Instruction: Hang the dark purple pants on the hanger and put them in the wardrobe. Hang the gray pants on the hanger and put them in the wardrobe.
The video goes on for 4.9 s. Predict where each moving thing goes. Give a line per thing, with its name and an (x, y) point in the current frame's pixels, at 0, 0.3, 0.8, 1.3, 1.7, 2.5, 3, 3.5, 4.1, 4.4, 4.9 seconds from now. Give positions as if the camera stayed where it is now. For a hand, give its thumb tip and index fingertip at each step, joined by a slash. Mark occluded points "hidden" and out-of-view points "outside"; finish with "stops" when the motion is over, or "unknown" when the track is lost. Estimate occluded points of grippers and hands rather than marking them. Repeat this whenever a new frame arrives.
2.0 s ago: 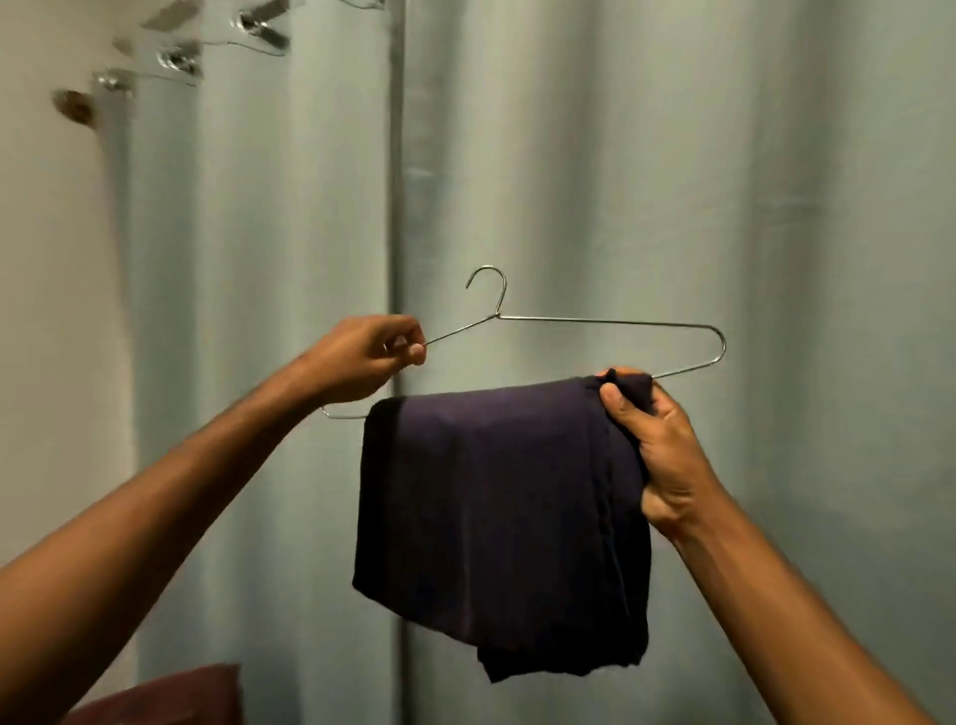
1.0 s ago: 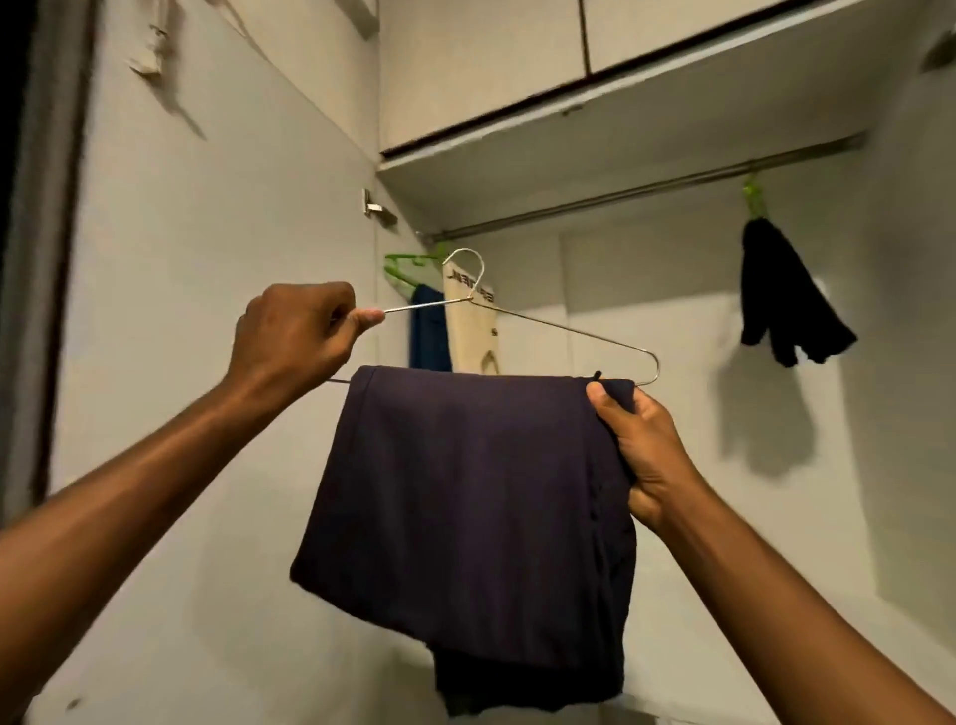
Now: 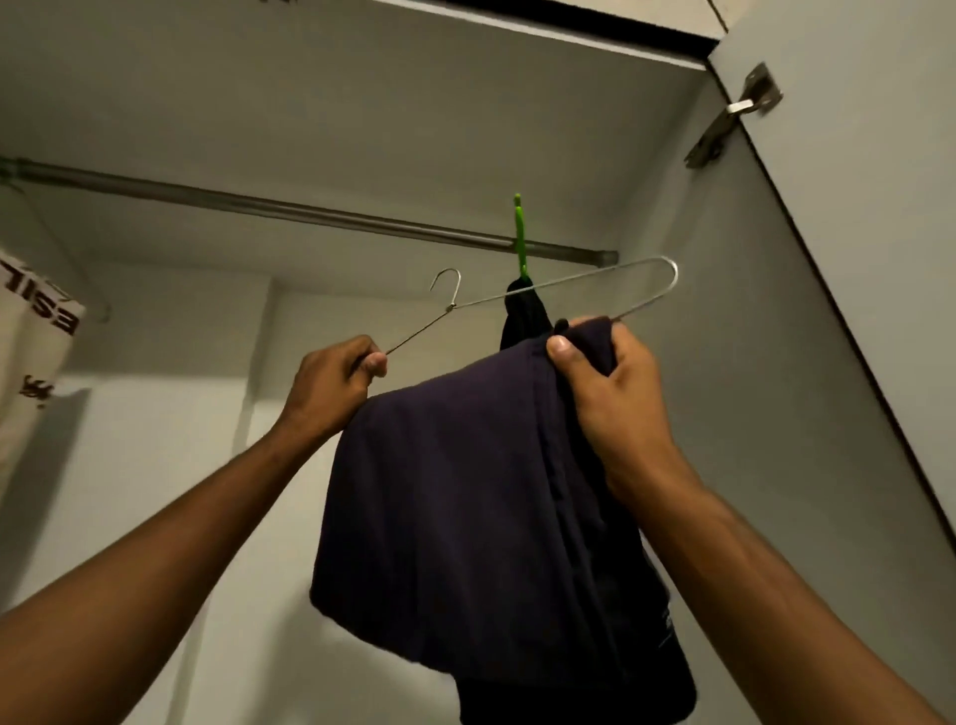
dark purple pants: (485, 531) (469, 429) (486, 353) (504, 379) (521, 376) (573, 378) (544, 374) (542, 357) hidden hidden hidden
metal wire hanger: (453, 308) (424, 276) (447, 226) (460, 258) (476, 258) (523, 266) (497, 262) (482, 271) hidden hidden hidden
left hand: (386, 352)/(380, 375) (404, 325)/(407, 345) (438, 272)/(442, 276) (461, 296)/(460, 300) (475, 291)/(474, 281) (521, 294)/(521, 285) (489, 289)/(491, 285) (519, 329)/(513, 304) unknown
right hand: (555, 334)/(561, 331) (458, 265)/(468, 264) (462, 203)/(476, 200) (489, 251)/(505, 248) (502, 243)/(506, 246) (562, 252)/(563, 247) (535, 255)/(541, 255) (582, 314)/(608, 269) unknown

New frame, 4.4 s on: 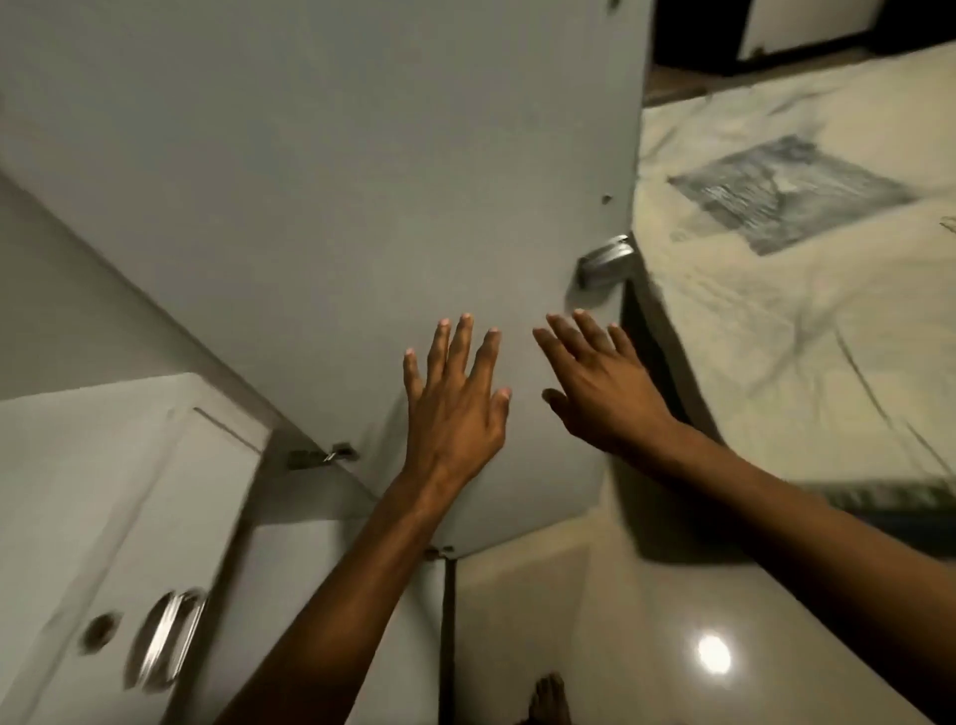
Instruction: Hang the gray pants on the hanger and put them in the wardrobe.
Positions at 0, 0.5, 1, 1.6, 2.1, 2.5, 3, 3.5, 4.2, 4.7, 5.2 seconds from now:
left hand: (508, 384)/(491, 323) (886, 530)/(904, 472) outside outside outside outside outside outside outside outside outside
right hand: (540, 391)/(536, 321) (928, 552)/(949, 493) outside outside outside outside outside outside outside outside outside

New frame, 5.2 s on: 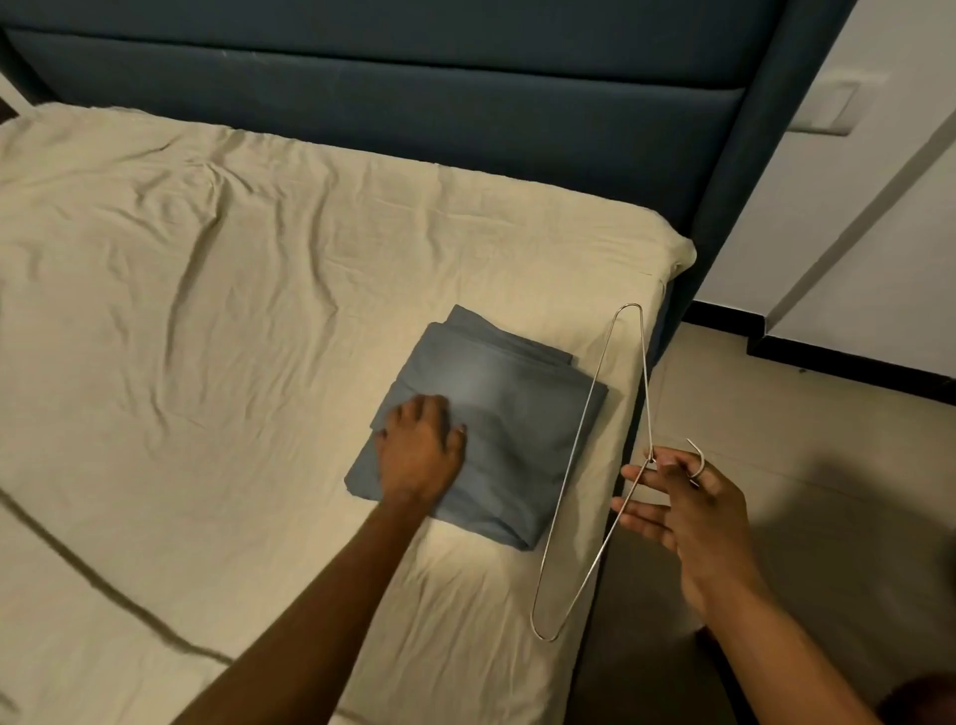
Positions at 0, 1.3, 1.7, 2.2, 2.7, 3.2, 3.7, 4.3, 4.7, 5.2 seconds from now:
gray pants: (478, 426) (373, 444) (357, 431) (362, 443) (398, 401) (381, 442) (369, 440) (331, 429) hidden hidden
metal wire hanger: (642, 463) (575, 450) (501, 426) (443, 423) (365, 427) (285, 442) (246, 422) (229, 267) hidden hidden
left hand: (461, 424)/(444, 407) (454, 430)/(444, 419) (292, 388)/(295, 389) (433, 430)/(442, 424) (350, 381)/(379, 402) (284, 412)/(299, 403) (232, 419)/(246, 409) (146, 241)/(154, 254) unknown
right hand: (660, 456)/(644, 452) (589, 444)/(575, 442) (515, 416)/(500, 415) (427, 404)/(434, 405) (340, 429)/(345, 430) (465, 419)/(472, 420) (432, 421)/(471, 416) (454, 471)/(460, 460) outside unknown

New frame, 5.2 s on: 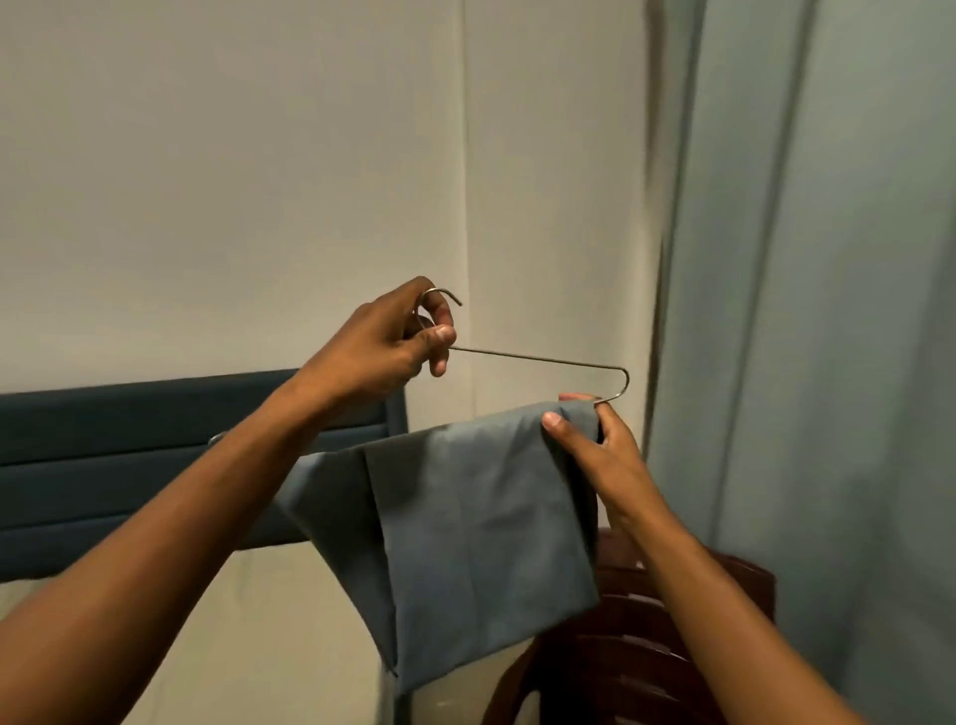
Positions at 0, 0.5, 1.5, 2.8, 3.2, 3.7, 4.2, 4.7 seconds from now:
gray pants: (463, 531) outside hidden hidden hidden hidden hidden hidden
metal wire hanger: (448, 348) outside hidden hidden hidden hidden hidden hidden
left hand: (455, 326)/(451, 330) outside unknown

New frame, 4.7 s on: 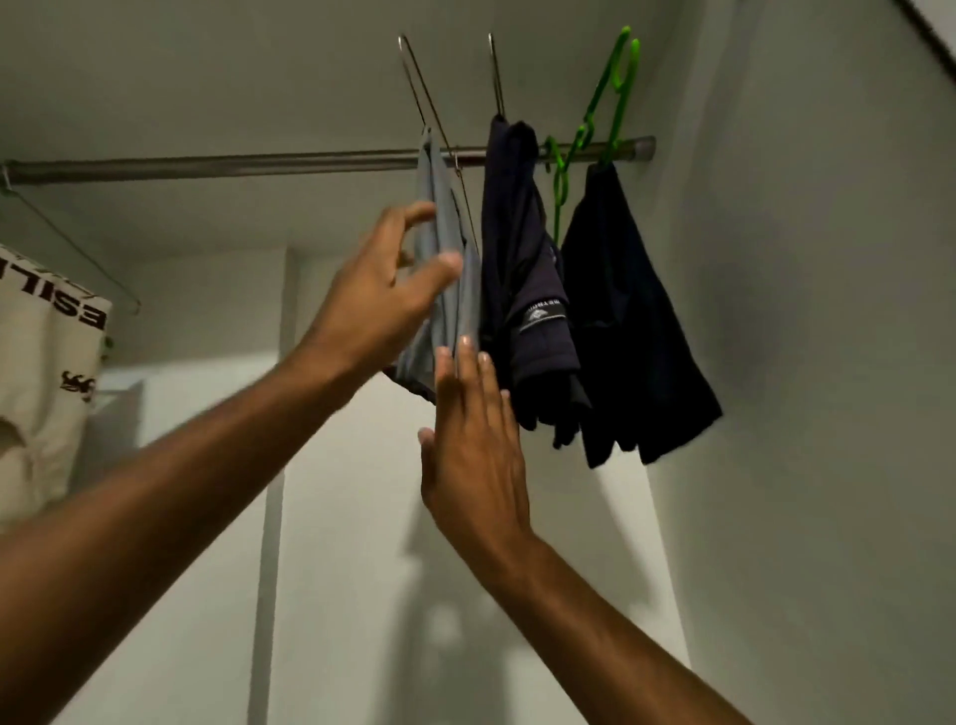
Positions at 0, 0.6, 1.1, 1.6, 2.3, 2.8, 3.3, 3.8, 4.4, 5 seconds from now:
right hand: (428, 432)/(449, 347) outside unknown

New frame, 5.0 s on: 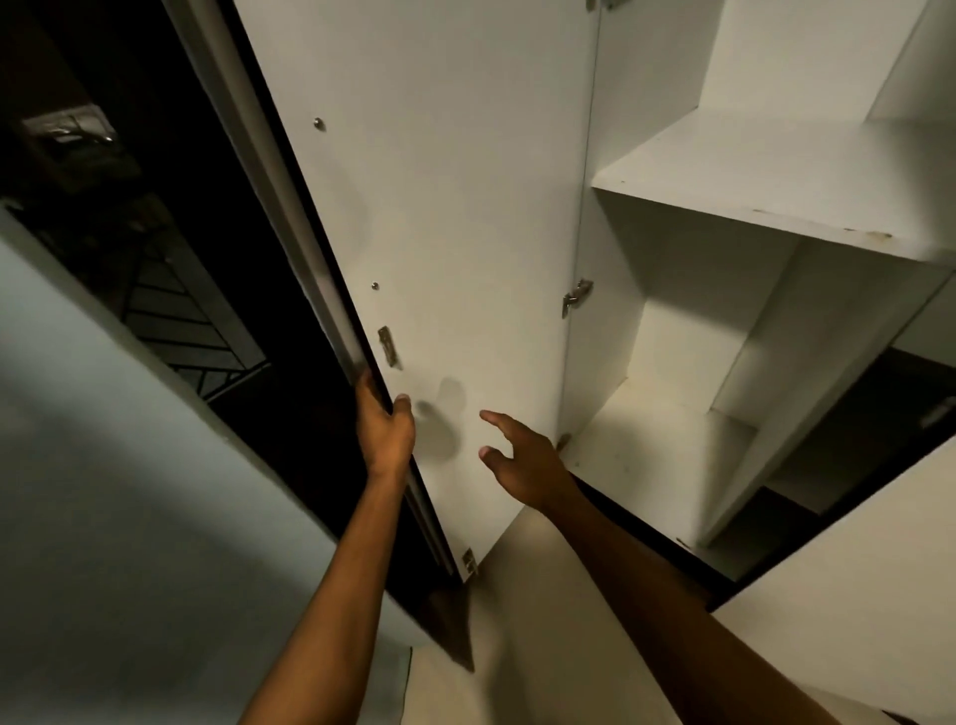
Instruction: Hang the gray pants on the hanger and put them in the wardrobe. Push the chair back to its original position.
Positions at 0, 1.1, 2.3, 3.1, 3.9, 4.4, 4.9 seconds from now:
wardrobe door with black handle and lock: (866, 613) outside outside outside outside hidden hidden
wardrobe door with black handle: (448, 224) outside (895, 86) (827, 110) (774, 276) hidden hidden
left hand: (402, 396)/(370, 370) (814, 305)/(793, 274) outside outside/(949, 196) (589, 654)/(558, 619) outside unknown
right hand: (484, 446)/(484, 411) outside outside outside (660, 566)/(651, 508) outside unknown

